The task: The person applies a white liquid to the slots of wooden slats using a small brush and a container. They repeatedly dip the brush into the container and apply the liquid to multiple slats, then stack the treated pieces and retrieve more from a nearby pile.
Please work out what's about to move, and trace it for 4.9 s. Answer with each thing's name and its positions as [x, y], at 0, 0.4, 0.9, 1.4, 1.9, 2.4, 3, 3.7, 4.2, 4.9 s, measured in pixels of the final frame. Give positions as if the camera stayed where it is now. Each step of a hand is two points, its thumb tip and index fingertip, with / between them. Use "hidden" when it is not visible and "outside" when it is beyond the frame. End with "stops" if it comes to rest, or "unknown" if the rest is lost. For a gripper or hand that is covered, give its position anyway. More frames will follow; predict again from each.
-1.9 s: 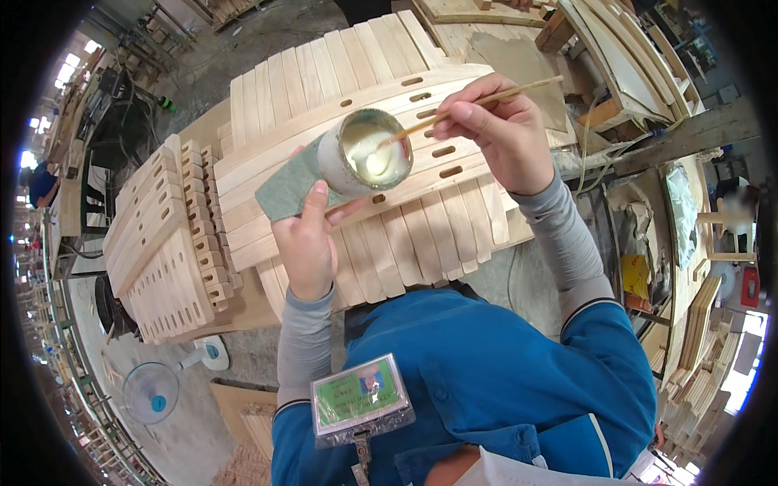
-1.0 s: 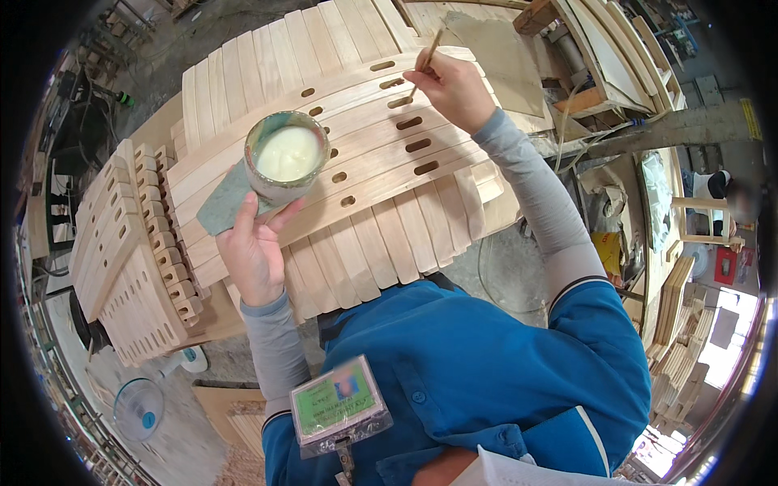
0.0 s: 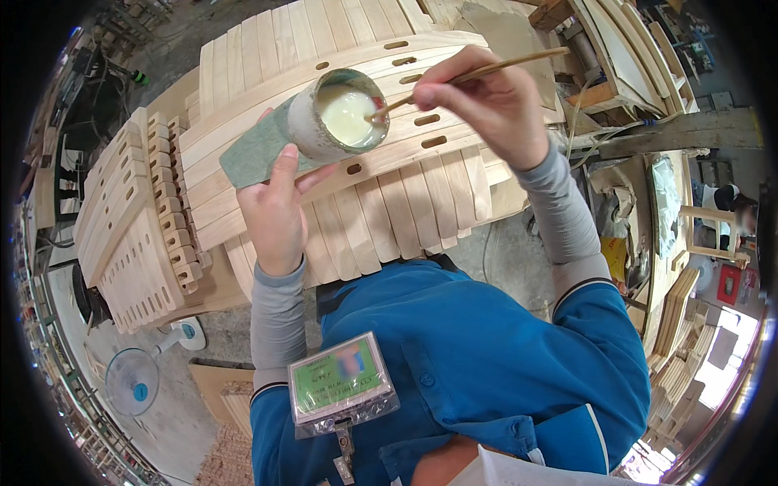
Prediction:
glue cup with green handle: [338, 117] [364, 126] [310, 136] [296, 142] [320, 139] [356, 139] [298, 145] [305, 157] [351, 153] [382, 160]
thin wooden brush: [468, 78] [445, 88] [457, 62] [449, 63] [494, 71] [472, 94] [480, 83] [451, 86] [498, 124] [475, 121]
left hand: [288, 147]/[275, 115] [314, 154]/[308, 122] [268, 170]/[266, 145] [255, 179]/[254, 154] [276, 176]/[264, 144] [307, 171]/[298, 136] [261, 183]/[262, 160] [264, 196]/[262, 173] [304, 185]/[294, 152] [333, 187]/[330, 159]
right hand: [430, 92]/[430, 87] [457, 72]/[449, 76] [434, 65]/[440, 68] [421, 78]/[436, 74] [469, 82]/[467, 74] [488, 86]/[482, 90] [459, 84]/[464, 87] [424, 102]/[438, 96] [464, 130]/[467, 124] [491, 110]/[485, 112]

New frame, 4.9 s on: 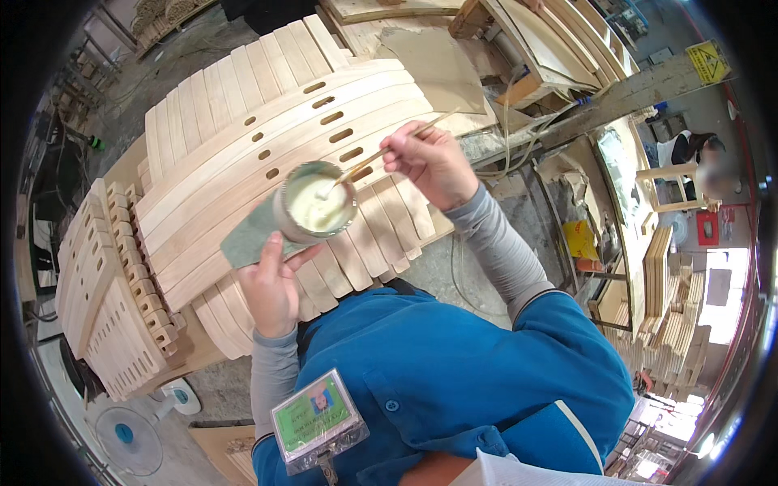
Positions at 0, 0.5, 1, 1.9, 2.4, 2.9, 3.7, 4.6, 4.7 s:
glue cup with green handle: [314, 203] [228, 239] [226, 232] [250, 216] [273, 215] [255, 253] [191, 232] [176, 286] [177, 303]
thin wooden brush: [391, 148] [397, 135] [388, 147] [452, 118] [400, 154] [417, 156] [437, 104] [370, 153] [371, 149]
row of six slotted wooden slats: [277, 170] [277, 170] [277, 170] [277, 170] [277, 170] [277, 170] [264, 128] [239, 93] [239, 93]
left hand: [272, 236]/[267, 210] [205, 277]/[202, 257] [203, 271]/[200, 250] [218, 254]/[208, 225] [229, 248]/[217, 208] [221, 284]/[213, 256] [177, 264]/[173, 247] [170, 306]/[164, 290] [171, 316]/[164, 300]
right hand: [405, 135]/[400, 137] [374, 146]/[378, 145] [366, 161]/[377, 154] [435, 125]/[434, 117] [352, 172]/[377, 163] [418, 167]/[415, 171] [393, 141]/[426, 85] [350, 149]/[357, 106] [348, 152]/[355, 111]

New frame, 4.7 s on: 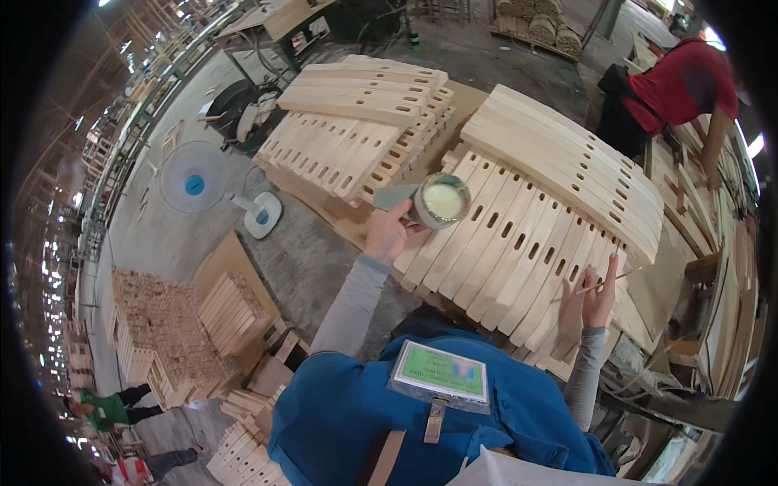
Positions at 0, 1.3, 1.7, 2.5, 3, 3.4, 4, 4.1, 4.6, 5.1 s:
glue cup with green handle: [439, 202] [282, 128] stops
thin wooden brush: [602, 283] [327, 133] [314, 134] stops
left hand: [411, 198]/[417, 186] [262, 132]/[268, 128] [140, 174]/[146, 172] [124, 428]/[133, 429] [179, 451]/[179, 446] unknown
right hand: [591, 270]/[617, 253] [333, 133]/[329, 133] [319, 138]/[308, 146] [265, 238]/[265, 252] [231, 296]/[235, 308] [218, 371]/[225, 379] [217, 410]/[227, 417] [213, 407]/[222, 414] [219, 424]/[229, 427] [231, 425]/[239, 427]

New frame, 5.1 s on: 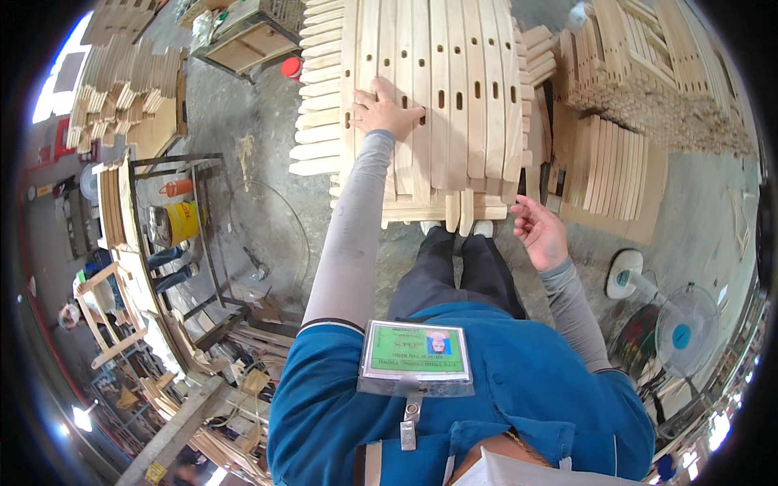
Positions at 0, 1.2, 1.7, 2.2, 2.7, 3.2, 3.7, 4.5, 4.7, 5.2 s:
bunch of four slotted wooden slats: [383, 79] [310, 447] outside [376, 472] stops
pair of slotted wooden slats: [440, 85] [440, 85] [440, 85] [440, 85] [440, 85] [440, 85] [440, 85] [450, 74] [441, 60] [435, 148]
bunch of three slotted wooden slats: [492, 85] [492, 85] [492, 85] [492, 85] [492, 85] [492, 85] [492, 85] [501, 74] [525, 93] [567, 163]
left hand: [419, 113]/[373, 79] [386, 448]/[331, 479] outside [381, 477]/[374, 468] [381, 479]/[372, 468] [373, 475]/[365, 464] [343, 426]/[339, 413] [459, 122]/[424, 103] [466, 91]/[425, 68] [446, 148]/[403, 123]
right hand: [533, 203]/[519, 199] [277, 402]/[258, 396] outside outside/[388, 478] [390, 485]/[386, 480] [323, 395]/[319, 390] [445, 249]/[444, 220] [487, 98]/[517, 62] [528, 141]/[548, 98] [615, 224]/[607, 182]

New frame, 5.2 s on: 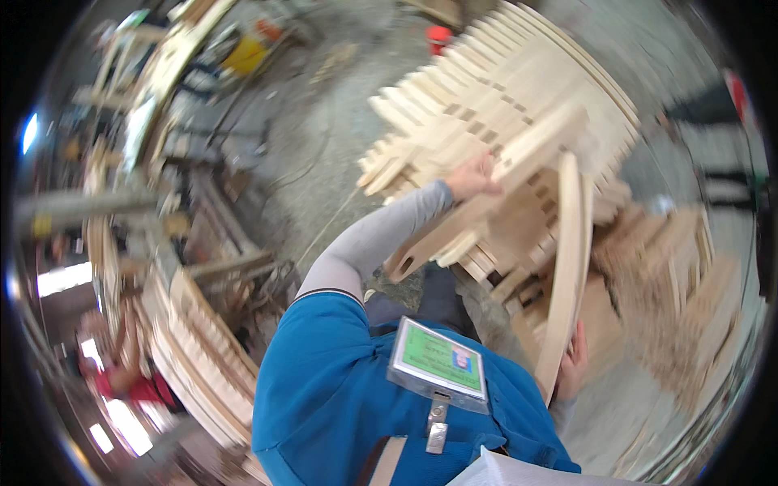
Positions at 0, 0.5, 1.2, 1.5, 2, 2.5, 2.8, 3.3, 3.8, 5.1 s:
pair of slotted wooden slats: [489, 186] [171, 331] [214, 383] [210, 369] [211, 379] [202, 386] stops
bunch of three slotted wooden slats: [569, 279] [365, 181] [142, 308] [133, 315] [132, 331] [145, 389] [173, 408] [178, 404] [173, 397] [173, 386]
left hand: [500, 193]/[486, 149] [213, 359]/[164, 334] [211, 397]/[215, 391] [208, 390]/[218, 381] [202, 385]/[210, 375] [178, 390]/[181, 378] [200, 396]/[199, 386] [197, 398]/[198, 390] [200, 393]/[198, 400] [200, 396]/[204, 401]
right hand: [562, 350]/[579, 319] [470, 232]/[453, 181] [168, 297]/[169, 270] [136, 295]/[145, 280] [126, 294]/[139, 295] [153, 335]/[160, 358] [168, 355]/[178, 381] [173, 347]/[167, 354] [166, 342]/[160, 340] [189, 382]/[190, 373]

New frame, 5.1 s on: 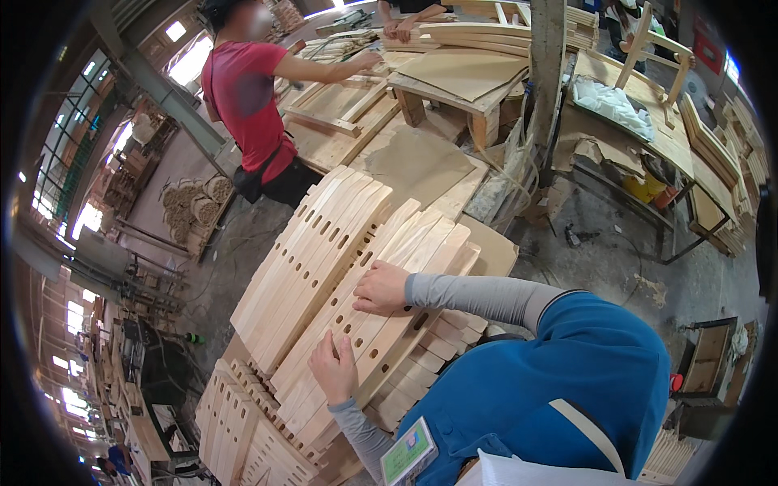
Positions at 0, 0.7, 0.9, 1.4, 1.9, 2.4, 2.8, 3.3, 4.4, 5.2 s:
bunch of three slotted wooden slats: [379, 338] [383, 342] [383, 341] [380, 341] [384, 342] [385, 344] [380, 345] [389, 345] [401, 328] [401, 328]
set of curved slotted wooden slats: [231, 431] [231, 431] [231, 431] [231, 431] [231, 431] [231, 431] [231, 431] [231, 431] [231, 431] [239, 451]
left hand: [346, 339]/[331, 333] [346, 341]/[331, 334] [347, 340]/[332, 334] [335, 359]/[325, 347] outside outside outside/[434, 446] [390, 371]/[343, 341] [249, 467]/[254, 455] [269, 483]/[270, 467]
right hand: [358, 307]/[371, 298] [361, 307]/[368, 298] [362, 307]/[369, 297] [359, 306]/[371, 298] [361, 305]/[372, 297] [360, 304]/[371, 297] [360, 305]/[372, 298] [359, 310]/[372, 302] [219, 358]/[238, 367] [255, 455]/[222, 441]

